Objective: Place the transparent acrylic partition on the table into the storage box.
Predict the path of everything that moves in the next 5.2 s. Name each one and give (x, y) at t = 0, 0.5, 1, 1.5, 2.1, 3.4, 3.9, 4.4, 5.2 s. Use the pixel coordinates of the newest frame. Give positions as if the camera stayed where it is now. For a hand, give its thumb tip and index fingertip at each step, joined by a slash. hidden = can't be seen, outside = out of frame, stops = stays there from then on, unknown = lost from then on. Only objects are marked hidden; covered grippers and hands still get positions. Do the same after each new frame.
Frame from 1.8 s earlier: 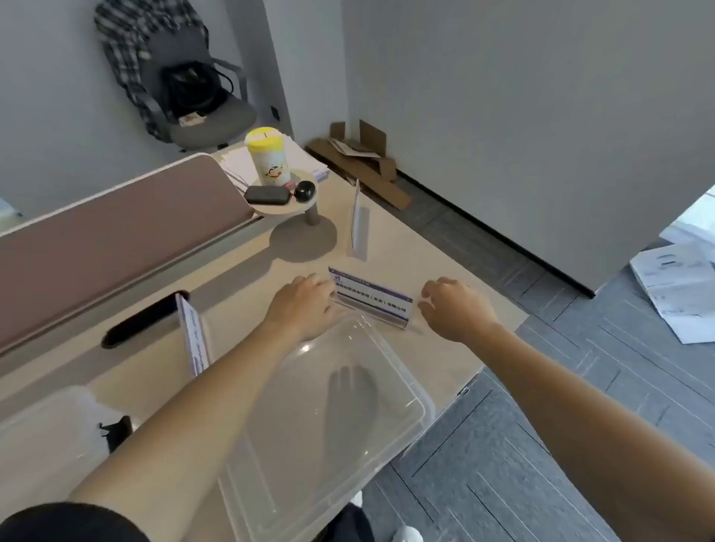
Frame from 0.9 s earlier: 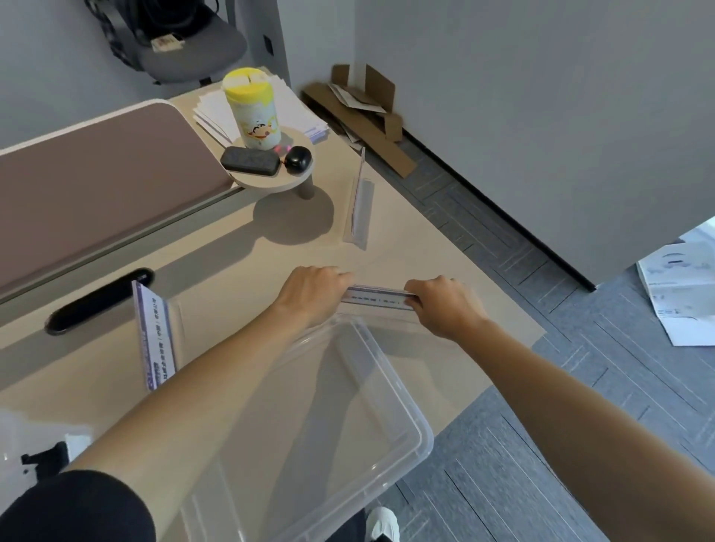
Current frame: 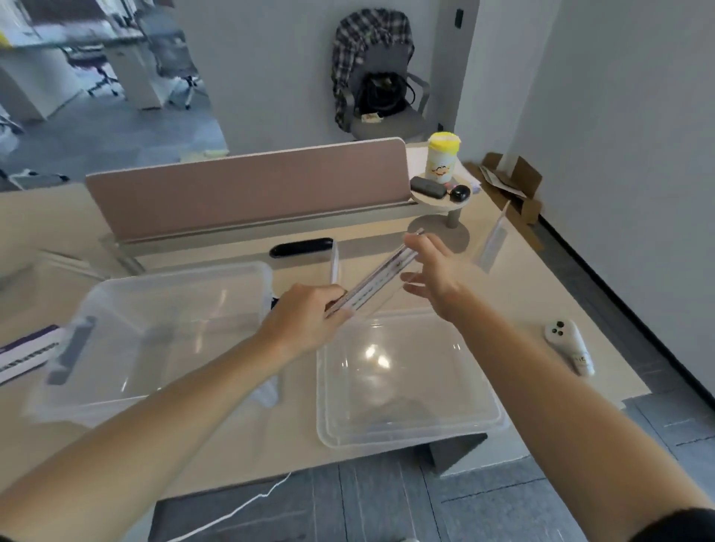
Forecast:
acrylic nameplate stand with purple and white card: (374, 282) (138, 347) (80, 331) (126, 358) (116, 362) stops
left hand: (352, 308)/(341, 314) (102, 402)/(129, 331) (74, 363)/(72, 335) (54, 362)/(54, 342) (58, 360)/(54, 329) (63, 363)/(60, 333) (60, 328)/(80, 318) (212, 346)/(229, 345) (543, 354)/(542, 352)
right hand: (405, 237)/(403, 246) (121, 272)/(151, 269) (74, 284)/(80, 305) (133, 314)/(127, 323) (80, 356)/(131, 312) (82, 377)/(114, 320) (115, 303)/(128, 309) (276, 327)/(286, 329) (678, 360)/(662, 365)

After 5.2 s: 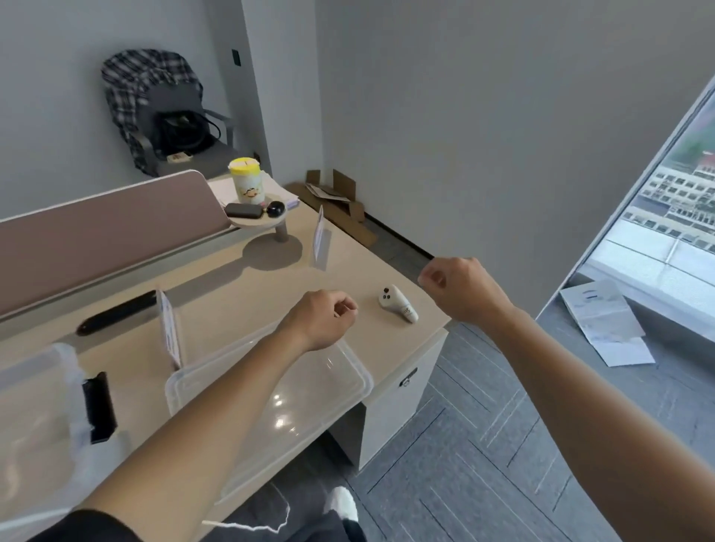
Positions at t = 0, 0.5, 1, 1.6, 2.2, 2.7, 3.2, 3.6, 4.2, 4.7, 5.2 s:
acrylic nameplate stand with purple and white card: (321, 238) (321, 238) (318, 236) (308, 252) (275, 277) (175, 381) outside outside outside outside outside
left hand: (354, 310)/(355, 310) (329, 233)/(329, 236) (323, 232)/(308, 228) (313, 237)/(309, 242) (289, 277)/(286, 286) (187, 417)/(176, 430) outside outside outside outside outside
right hand: (425, 277)/(422, 284) (375, 204)/(375, 211) (339, 205)/(334, 202) (317, 214)/(316, 217) (295, 231)/(293, 232) (198, 318)/(196, 317) outside outside outside outside outside

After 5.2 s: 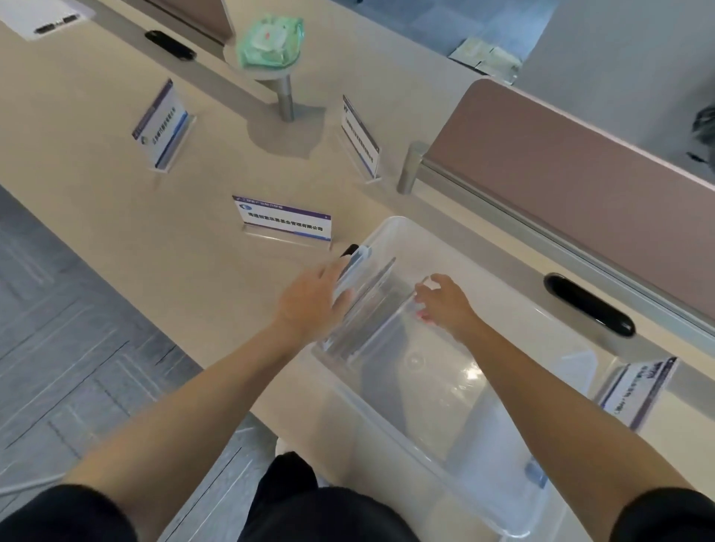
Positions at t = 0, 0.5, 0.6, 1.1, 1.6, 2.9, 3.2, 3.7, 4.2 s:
left hand: (349, 288)/(345, 257) (336, 275)/(347, 255) (335, 274)/(346, 255) (335, 275)/(346, 256) (336, 274)/(346, 255) (502, 398)/(496, 404) outside outside (712, 491)/(687, 457)
right hand: (414, 285)/(425, 280) (377, 307)/(398, 304) (376, 307)/(395, 304) (371, 308)/(389, 306) (374, 307)/(389, 305) (629, 475)/(621, 482) outside outside outside

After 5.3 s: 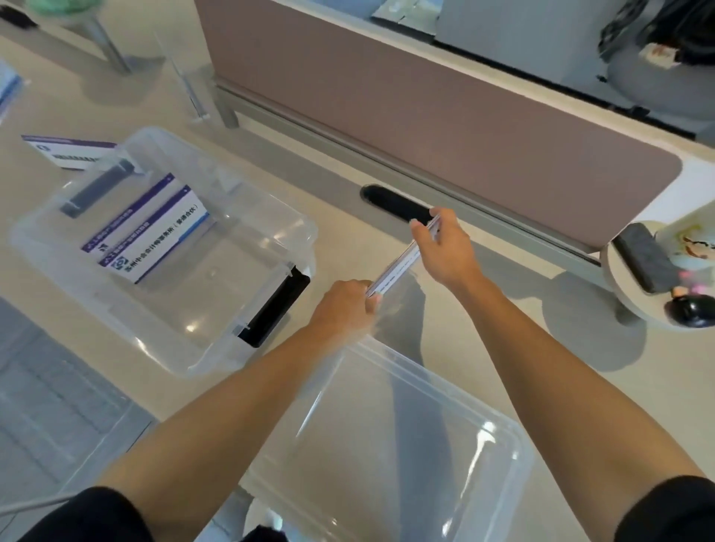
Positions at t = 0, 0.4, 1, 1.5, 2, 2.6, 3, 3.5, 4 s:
acrylic nameplate stand with purple and white card: (402, 262) (266, 254) (51, 214) (169, 242) (183, 247) (167, 242) (163, 243) (159, 241) (156, 239)
left hand: (373, 293)/(368, 305) (234, 297)/(221, 323) (4, 260)/(30, 265) (63, 201)/(76, 201) (94, 220)/(104, 196) (87, 217)/(107, 235) stops
right hand: (415, 221)/(429, 214) (282, 179)/(340, 163) (40, 143)/(134, 144) (158, 186)/(211, 197) (193, 208)/(218, 211) (160, 237)/(200, 234) (161, 241)/(197, 232) stops

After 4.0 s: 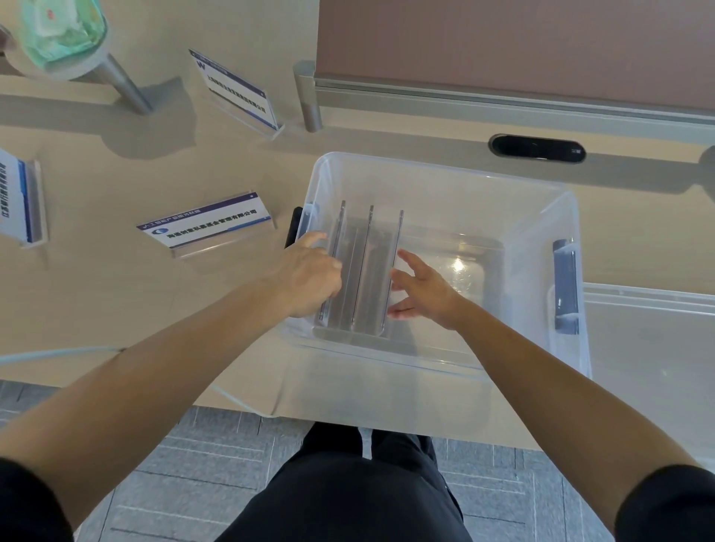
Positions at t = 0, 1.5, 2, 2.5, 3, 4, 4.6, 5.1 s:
acrylic nameplate stand with blue round logo: (206, 221) (206, 221) (206, 221) (206, 221) (192, 224) (391, 196) (451, 270) (468, 245)
left hand: (309, 282)/(328, 293) (312, 265)/(298, 217) (315, 261)/(300, 214) (193, 231)/(182, 208) (164, 231)/(164, 222) (422, 264)/(357, 188) (468, 353)/(393, 264) (417, 275)/(382, 237)
right hand: (388, 272)/(395, 250) (386, 252)/(404, 219) (388, 251)/(400, 239) (259, 177)/(269, 184) (231, 206)/(226, 208) (426, 139)/(418, 147) (465, 171)/(444, 134) (469, 171)/(454, 161)

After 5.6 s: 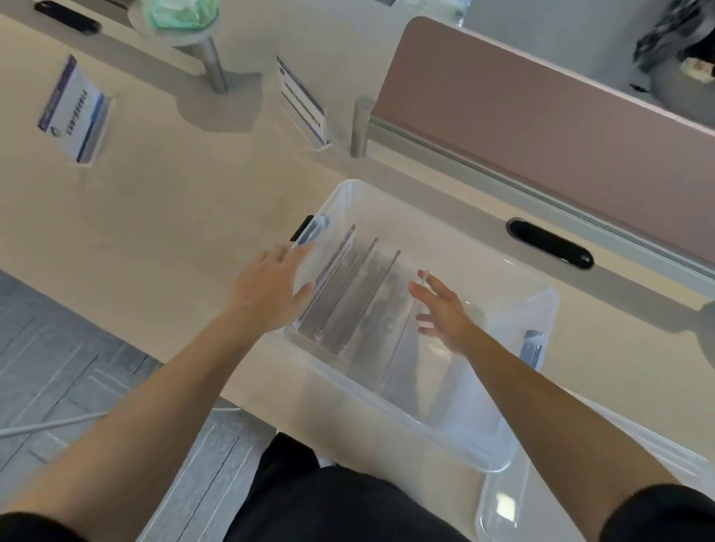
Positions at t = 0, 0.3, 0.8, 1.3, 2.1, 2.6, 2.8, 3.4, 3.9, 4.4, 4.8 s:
acrylic nameplate stand with blue round logo: (403, 331) (398, 327) (397, 327) (394, 317) (393, 317) (393, 315) (394, 315) (392, 316) (386, 319) stops
left hand: (309, 282)/(308, 242) (307, 277)/(308, 234) (303, 278)/(308, 236) (302, 277)/(309, 235) (301, 277)/(308, 236) (302, 278)/(310, 235) (301, 278)/(309, 236) (302, 278)/(309, 236) (265, 249)/(271, 241) (158, 170)/(168, 172) (167, 100)/(174, 103)
right hand: (406, 279)/(414, 271) (406, 285)/(423, 268) (402, 310)/(405, 326) (397, 301)/(400, 316) (396, 301)/(400, 314) (398, 299)/(400, 312) (397, 298)/(399, 311) (396, 300)/(399, 313) (372, 231)/(381, 253) (245, 151)/(251, 165) (272, 89)/(275, 102)

